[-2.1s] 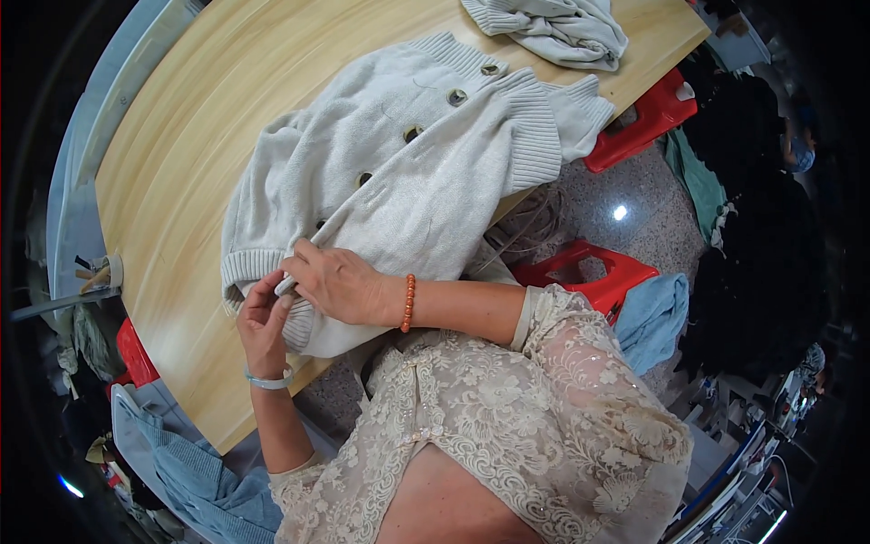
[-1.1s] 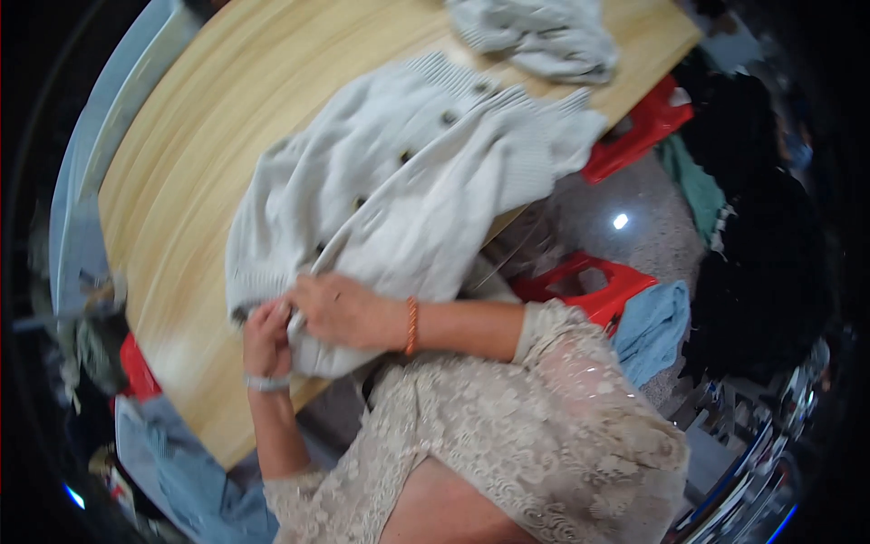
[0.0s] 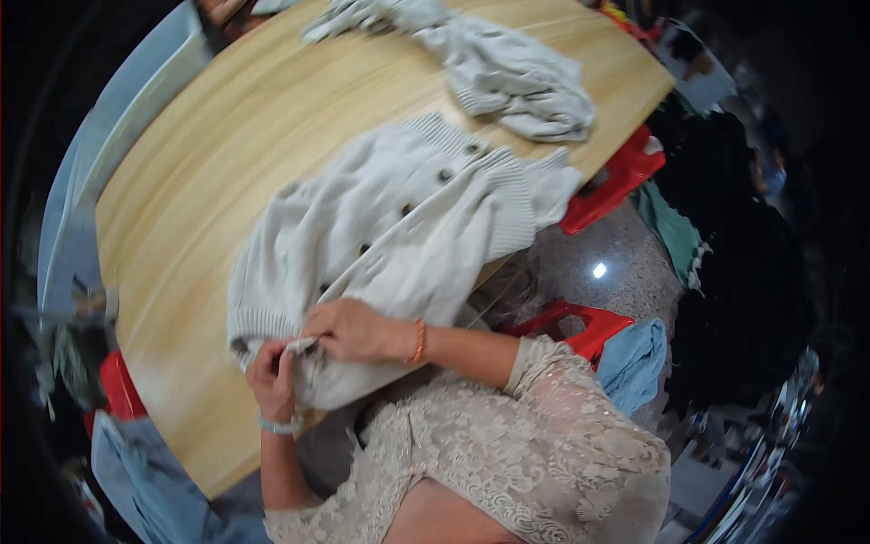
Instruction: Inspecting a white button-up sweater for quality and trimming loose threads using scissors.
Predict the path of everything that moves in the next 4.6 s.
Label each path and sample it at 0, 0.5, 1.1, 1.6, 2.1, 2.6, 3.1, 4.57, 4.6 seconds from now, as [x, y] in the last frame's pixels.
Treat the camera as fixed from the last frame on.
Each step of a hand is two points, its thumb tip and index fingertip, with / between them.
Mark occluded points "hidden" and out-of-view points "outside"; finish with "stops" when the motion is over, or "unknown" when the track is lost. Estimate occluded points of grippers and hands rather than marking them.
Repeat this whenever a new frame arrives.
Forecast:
white button-up sweater: [389, 252] [358, 268] [365, 261] [389, 248] [388, 250] stops
left hand: [287, 351]/[290, 345] [269, 341]/[263, 331] [329, 296]/[324, 286] [322, 307]/[322, 295] [311, 317]/[318, 307] [310, 320]/[300, 316] [368, 270]/[364, 257] [353, 286]/[359, 280] [354, 286]/[359, 280]
right hand: [320, 341]/[310, 342] [348, 323]/[340, 313] [353, 315]/[352, 311] [338, 323]/[331, 290] [353, 314]/[337, 301] [355, 309]/[359, 300] [389, 285]/[387, 279] [388, 280]/[376, 277] [387, 282]/[375, 279]

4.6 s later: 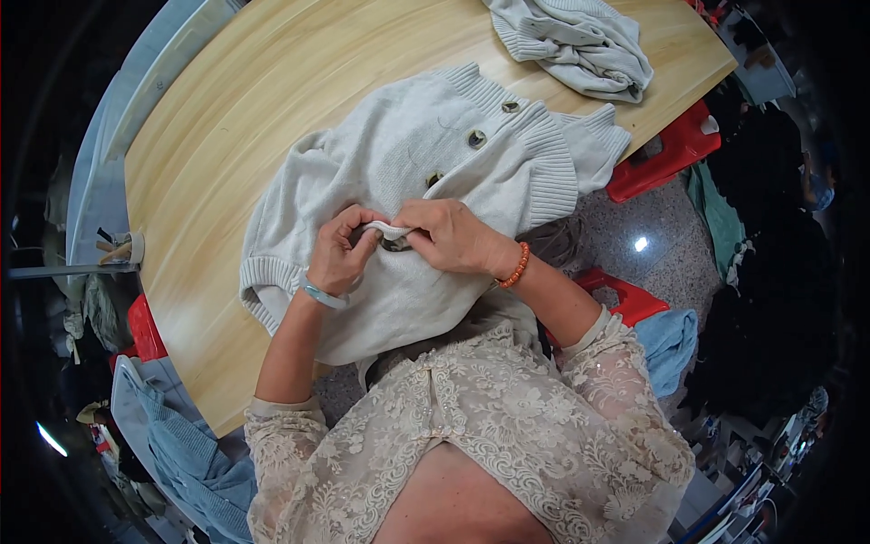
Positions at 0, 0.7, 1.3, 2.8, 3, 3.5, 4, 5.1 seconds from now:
white button-up sweater: [415, 204] [411, 210] [413, 206] [418, 212] [420, 212] [414, 216] [407, 221] [392, 226]
left hand: [378, 234]/[382, 228] [437, 185]/[435, 172] [433, 205]/[437, 194] [463, 170]/[456, 163] [464, 165]/[461, 166] [443, 190]/[454, 178] [436, 201]/[445, 197] [454, 186]/[447, 172]
right hand: [411, 233]/[399, 229] [454, 216]/[449, 204] [445, 213]/[446, 183] [484, 197]/[483, 185] [475, 194]/[478, 171] [479, 198]/[471, 175] [474, 212]/[459, 201] [486, 216]/[481, 201]

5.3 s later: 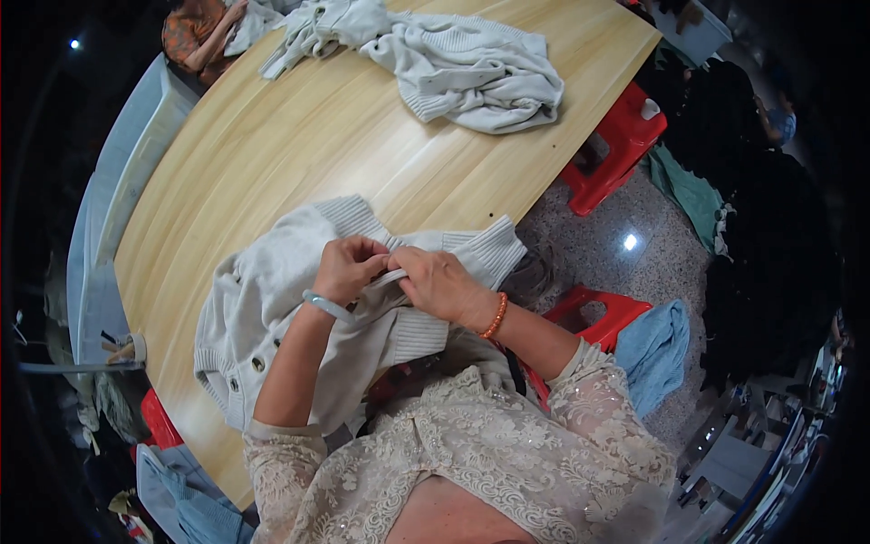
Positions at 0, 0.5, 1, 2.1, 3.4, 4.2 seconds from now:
white button-up sweater: [333, 313] [328, 317] [323, 317] [305, 331] [378, 260] [425, 321]
left hand: [389, 256]/[387, 255] [381, 280]/[380, 262] [377, 270]/[380, 262] [267, 379]/[217, 371] [378, 321]/[358, 250] [419, 334]/[462, 309]
right hand: [404, 280]/[398, 264] [404, 278]/[395, 257] [418, 267]/[399, 261] [414, 235]/[406, 186] [347, 228]/[332, 190] [416, 267]/[399, 230]

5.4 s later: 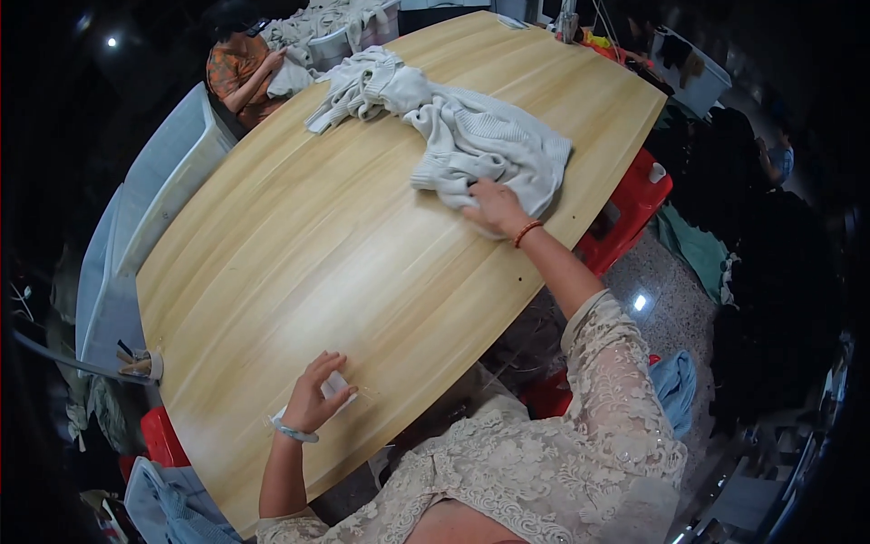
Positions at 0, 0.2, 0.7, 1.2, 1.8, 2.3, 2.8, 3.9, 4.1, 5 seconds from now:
white button-up sweater: [489, 156] [417, 229] [359, 257] [322, 347] [294, 382] [320, 360] [318, 364] [300, 360] [301, 345] [346, 339]
crumpled white knit garment: [383, 84] [383, 84] [383, 84] [383, 84] [314, 165] [333, 152] [516, 117] [446, 184] stops
left hand: [352, 388]/[343, 355] [348, 351]/[336, 319] [347, 362]/[343, 342] [225, 411]/[225, 399] [372, 409]/[352, 390] [364, 424]/[352, 414] [356, 408]/[348, 402] [400, 353]/[376, 334] [396, 331]/[391, 311] [288, 383]/[278, 357]
right hand: [463, 215]/[470, 198] [377, 318]/[377, 296] [415, 265]/[419, 246] [363, 476]/[354, 475] [338, 245]/[332, 191] [367, 139]/[374, 150] [574, 98]/[572, 104] [297, 301]/[277, 268] [361, 301]/[335, 272] [363, 273]/[350, 262]

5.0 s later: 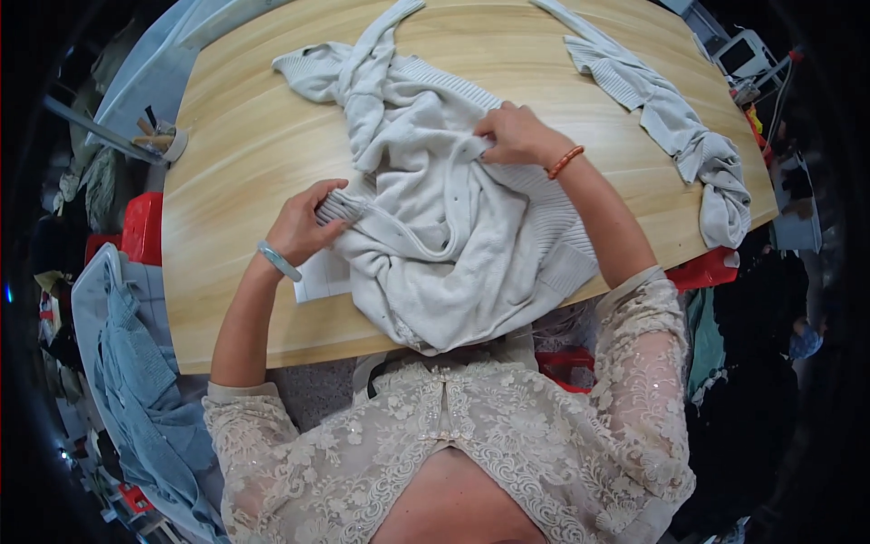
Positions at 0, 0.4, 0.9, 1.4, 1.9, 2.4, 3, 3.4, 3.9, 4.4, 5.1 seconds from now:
white button-up sweater: [449, 211] [422, 157] [453, 106] [447, 208] [447, 222] [439, 224] [431, 223] [438, 222] [438, 222] [439, 226] [420, 190]
red-handled thread scissors: hidden hidden hidden hidden hidden [460, 379] [413, 339] [483, 346] [469, 353] [485, 354] [470, 258]
left hand: [340, 222]/[344, 189] [217, 105]/[218, 82] [223, 90]/[226, 66] [318, 304]/[324, 289] [324, 310]/[317, 290] [326, 307]/[320, 291] [321, 308]/[321, 291] [387, 316]/[384, 299] [358, 303]/[360, 291] [392, 304]/[388, 296] [381, 258]/[381, 237]
right hand: [488, 156]/[479, 137] [612, 24]/[616, 17] [696, 80]/[689, 62] [636, 261]/[632, 245] [463, 358]/[453, 341] [490, 378]/[478, 364] [447, 359]/[438, 337] [509, 363]/[498, 340] [500, 370]/[488, 346] [510, 375]/[507, 353] [492, 285]/[488, 256]

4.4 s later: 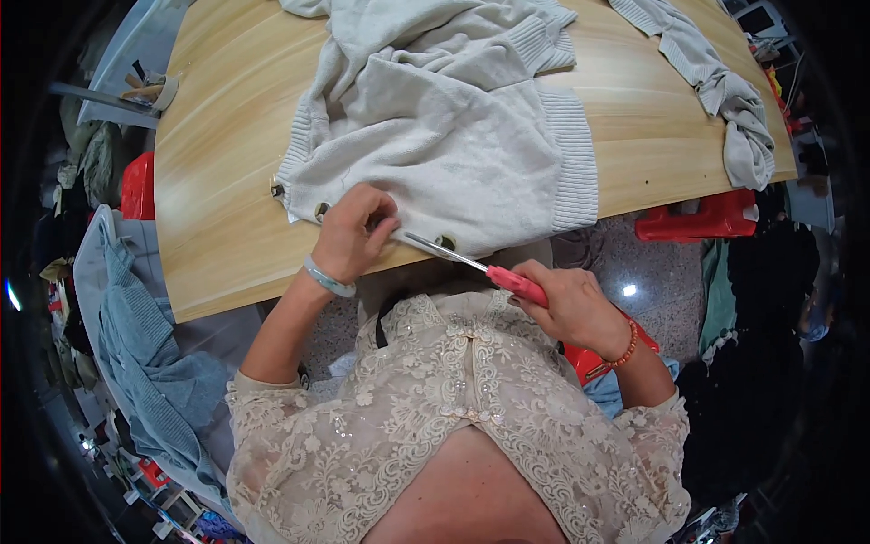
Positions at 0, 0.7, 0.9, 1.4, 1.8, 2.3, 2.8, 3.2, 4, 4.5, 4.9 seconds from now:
white button-up sweater: [442, 129] [419, 96] [422, 102] [429, 108] [424, 111] [427, 105] [426, 99] [434, 97] [464, 111] [493, 98] [501, 145]
red-handled thread scissors: [496, 275] [477, 160] [494, 208] [507, 218] [526, 274] [567, 281] [594, 256] [582, 126] outside hidden [682, 79]
left hand: [390, 220]/[386, 210] [379, 171]/[378, 148] [379, 176]/[373, 161] [412, 225]/[408, 194] [424, 224]/[420, 209] [465, 262]/[472, 253] [486, 264]/[481, 258] [439, 122]/[423, 95] [465, 183]/[470, 136] [368, 119]/[347, 118] [406, 161]/[381, 136]
right hand: [525, 300]/[522, 274] [504, 191]/[498, 159] [527, 239]/[524, 212] [530, 252]/[528, 227] [555, 306]/[556, 281] [587, 307]/[587, 286] [601, 285]/[604, 261] [586, 152]/[608, 165] [486, 49]/[520, 36] outside [667, 115]/[685, 122]

